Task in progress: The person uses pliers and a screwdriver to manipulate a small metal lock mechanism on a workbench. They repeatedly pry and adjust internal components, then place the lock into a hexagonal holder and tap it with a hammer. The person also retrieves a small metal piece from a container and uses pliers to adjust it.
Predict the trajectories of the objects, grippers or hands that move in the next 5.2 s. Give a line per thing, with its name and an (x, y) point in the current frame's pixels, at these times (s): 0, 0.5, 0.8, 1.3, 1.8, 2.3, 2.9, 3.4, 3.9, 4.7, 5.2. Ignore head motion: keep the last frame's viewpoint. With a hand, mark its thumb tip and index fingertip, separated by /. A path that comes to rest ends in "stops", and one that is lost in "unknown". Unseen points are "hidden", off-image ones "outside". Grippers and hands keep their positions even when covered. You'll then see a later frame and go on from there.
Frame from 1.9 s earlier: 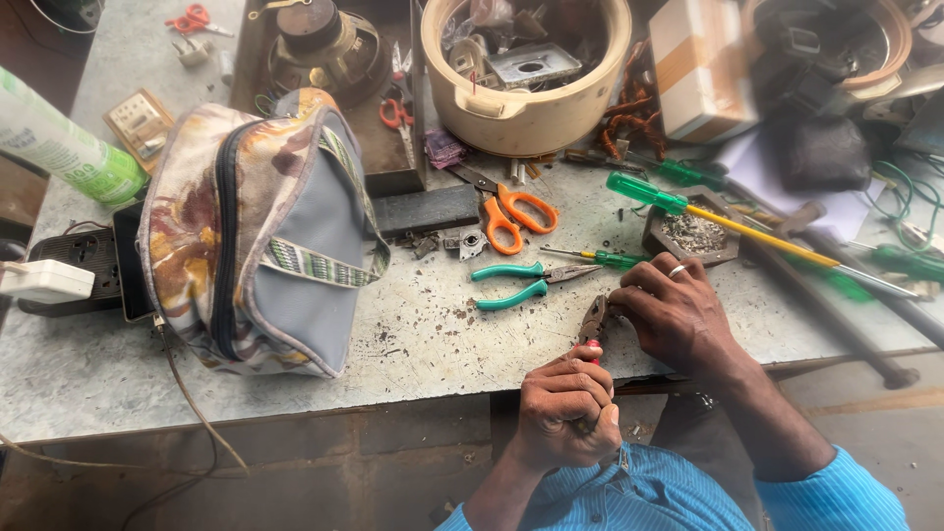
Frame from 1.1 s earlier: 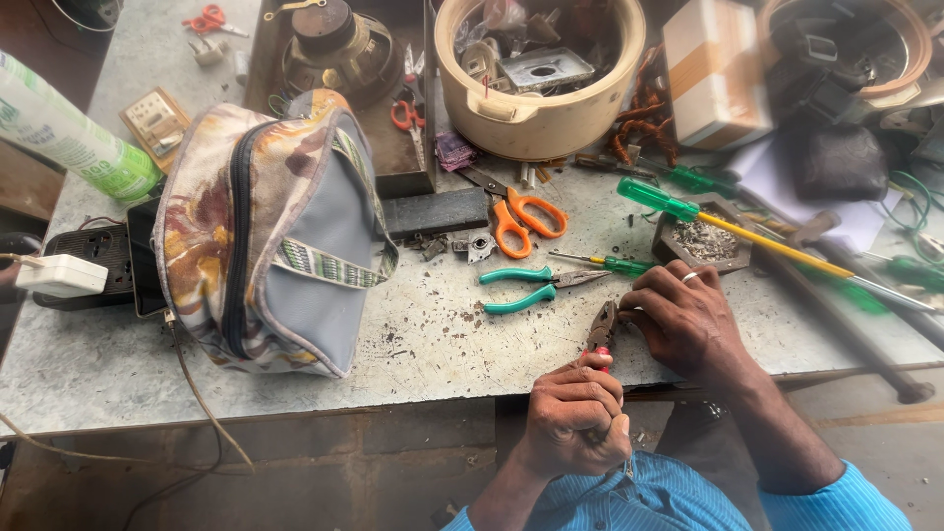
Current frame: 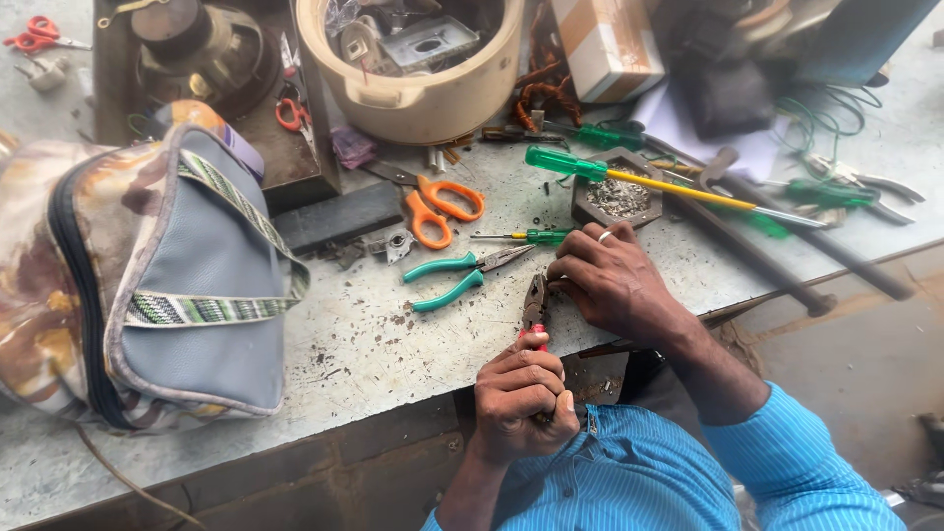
red-handled pliers: (534, 322) (536, 318) (534, 317) (531, 314) (533, 313) (532, 312) (529, 319) (508, 331) (491, 320) stops
left hand: (570, 389)/(548, 412) (572, 383)/(551, 411) (570, 382)/(550, 408) (570, 379)/(549, 406) (571, 378)/(550, 405) (564, 378)/(545, 404) (533, 372)/(520, 399) (491, 343)/(477, 346) (475, 336)/(468, 341) stops
right hand: (556, 288)/(551, 273) (557, 289)/(552, 268) (560, 286)/(548, 271) (578, 270)/(559, 268) (555, 282)/(550, 271) (558, 281)/(551, 268) (565, 288)/(555, 276) (548, 287)/(539, 284) (572, 290)/(574, 281) (576, 290)/(574, 277) (571, 309)/(560, 286)

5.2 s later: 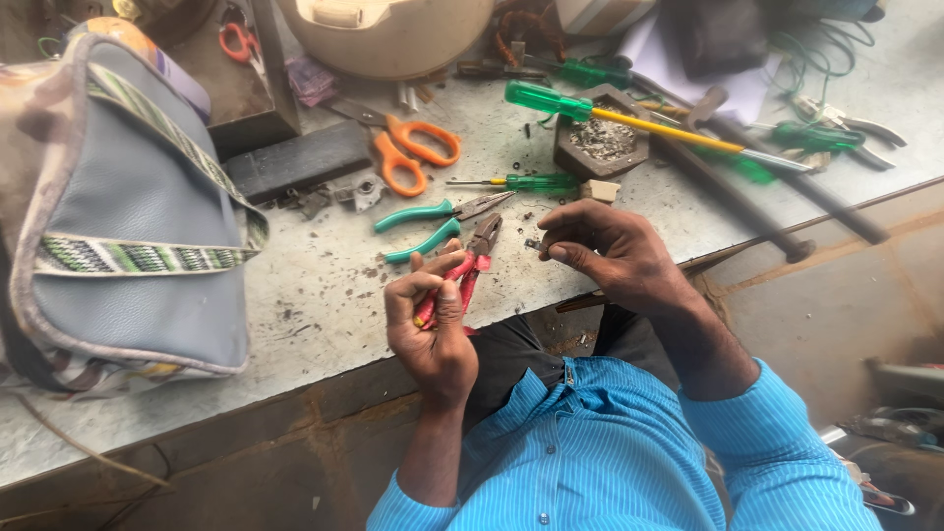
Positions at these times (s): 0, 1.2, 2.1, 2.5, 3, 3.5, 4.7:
red-handled pliers: (469, 263) (472, 274) (479, 263) (478, 265) (473, 269) (485, 258) (526, 293)
small metal piece: (535, 245) (587, 171) hidden hidden hidden hidden hidden
small beige lock mechanism: (600, 190) (600, 190) (595, 209) (569, 247) (554, 243) (563, 244) (598, 242)
left hand: (447, 282)/(440, 283) (481, 304)/(475, 304) (474, 293)/(483, 296) (474, 299)/(479, 297) (474, 301)/(478, 304) (483, 291)/(464, 262) (530, 336)/(544, 327)
right hand: (553, 254)/(542, 230) (594, 179)/(583, 169) (624, 196)/(591, 185) (580, 271)/(592, 239) (554, 268)/(573, 253) (557, 270)/(567, 228) (609, 274)/(618, 217)

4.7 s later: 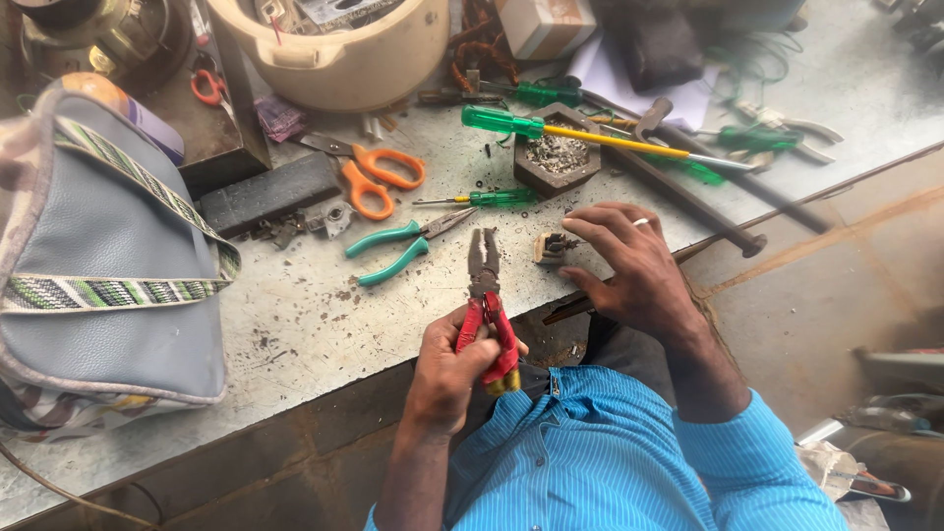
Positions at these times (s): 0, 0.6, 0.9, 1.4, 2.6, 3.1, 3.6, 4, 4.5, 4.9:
red-handled pliers: (485, 302) (509, 307) (518, 318) (509, 310) (512, 310) (515, 311) (514, 311) (513, 309) (513, 308) (500, 296)
small beige lock mechanism: (552, 249) (551, 247) (553, 245) (570, 220) (547, 152) (548, 145) (545, 138) stops
long yellow screwdriver with green handle: (597, 139) (597, 139) (597, 139) (597, 139) (597, 139) (597, 139) (601, 132) (623, 98) (641, 102) (641, 102)
left hand: (491, 343)/(505, 333) (522, 339)/(539, 339) (530, 345)/(542, 348) (524, 340)/(538, 342) (522, 337)/(535, 344) (521, 336)/(534, 341) (525, 336)/(537, 342) (527, 337)/(540, 344) (525, 337)/(536, 340) (516, 325)/(519, 322)
right hand: (566, 279)/(567, 224) (557, 269)/(574, 219) (555, 269)/(577, 216) (595, 227)/(581, 188) (546, 173)/(564, 141) (543, 163)/(568, 142) (606, 142)/(611, 126) (637, 105)/(640, 101) (664, 164)/(684, 146) (729, 184)/(755, 159)

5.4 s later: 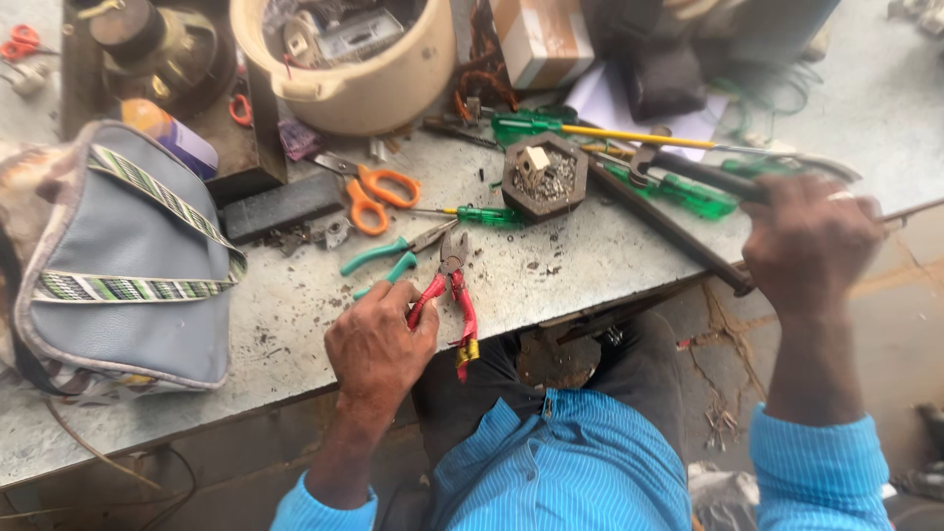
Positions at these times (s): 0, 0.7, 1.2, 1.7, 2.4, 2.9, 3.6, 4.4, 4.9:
small beige lock mechanism: (534, 164) (535, 163) (526, 165) (539, 153) (515, 164) (515, 164) (515, 164) (521, 166) (465, 141)
dark claw hammer: (715, 177) (687, 186) (559, 154) (570, 149) (564, 157) (564, 154) (629, 79) (579, 158) (608, 174)
left hand: (432, 304)/(412, 302) (541, 183)/(529, 142) (542, 184)/(509, 125) (542, 175)/(534, 135) (488, 168)/(493, 123) (478, 166)/(489, 133) (481, 171)/(490, 135) (525, 177)/(519, 159) (466, 163)/(472, 132)
right hand: (769, 203)/(771, 199) (743, 216)/(744, 185) (643, 204)/(633, 159) (657, 198)/(648, 155) (659, 198)/(619, 157) (655, 195)/(617, 153) (710, 142)/(691, 78) (641, 198)/(609, 156) (651, 215)/(630, 168)

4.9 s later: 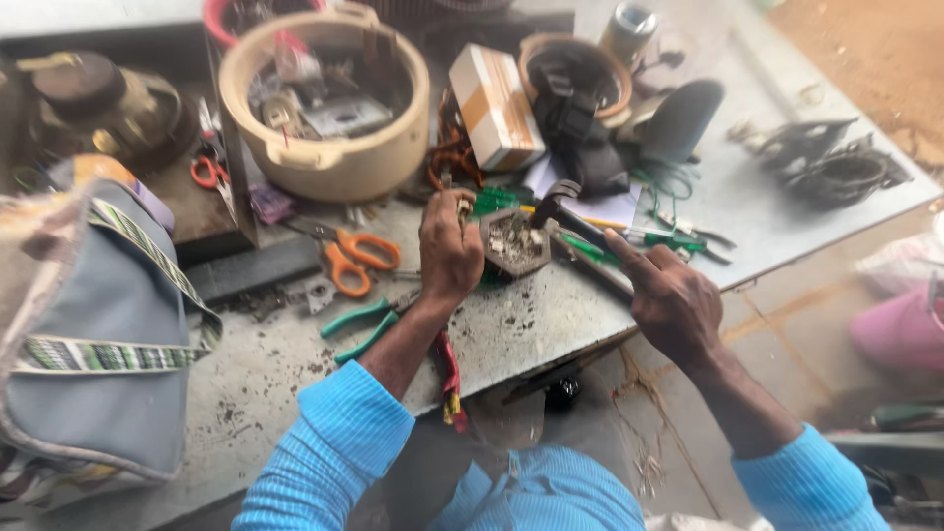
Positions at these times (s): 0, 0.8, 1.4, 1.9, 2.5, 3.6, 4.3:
small beige lock mechanism: (466, 209) (471, 211) hidden hidden (492, 217) (711, 338) hidden
dark claw hammer: (596, 237) (598, 309) (523, 310) stops
left hand: (468, 228)/(471, 202) (469, 221)/(475, 187) (461, 201)/(454, 173) (473, 208)/(453, 169) (498, 231)/(494, 197) (538, 199)/(521, 168) (614, 411)/(623, 386)
right hand: (627, 270)/(610, 233) (626, 325)/(622, 296) (532, 313)/(509, 297) (514, 287)/(504, 272) (528, 244)/(529, 226) (730, 341)/(699, 317) (696, 250)/(686, 239)

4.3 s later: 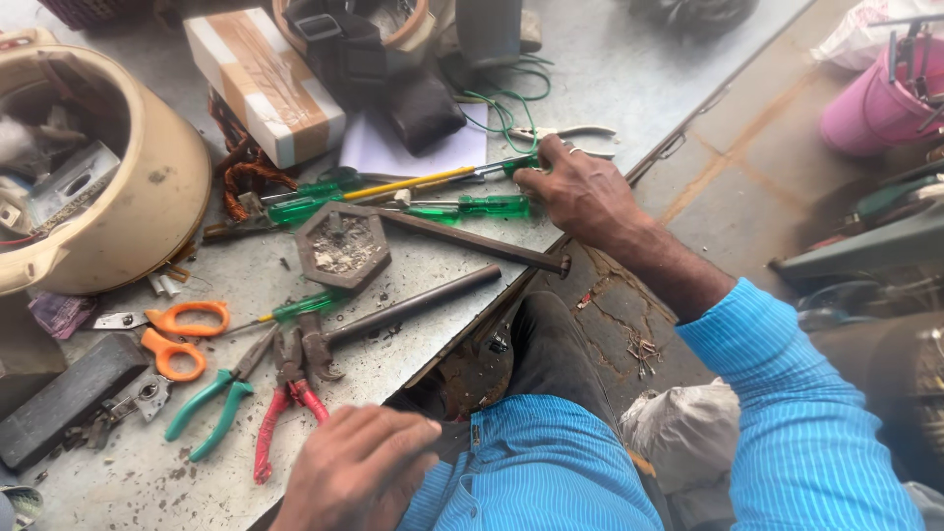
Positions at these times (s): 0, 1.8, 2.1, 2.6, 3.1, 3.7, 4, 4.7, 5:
purple and orange container: outside outside outside outside outside hidden hidden outside (87, 411)
left hand: (430, 459)/(429, 430) outside outside (458, 529)/(463, 495) outside outside outside outside outside
right hand: (528, 187)/(516, 174) (293, 222)/(245, 153) (462, 303)/(458, 264) (535, 356)/(521, 337) (323, 525)/(291, 527) outside outside outside outside

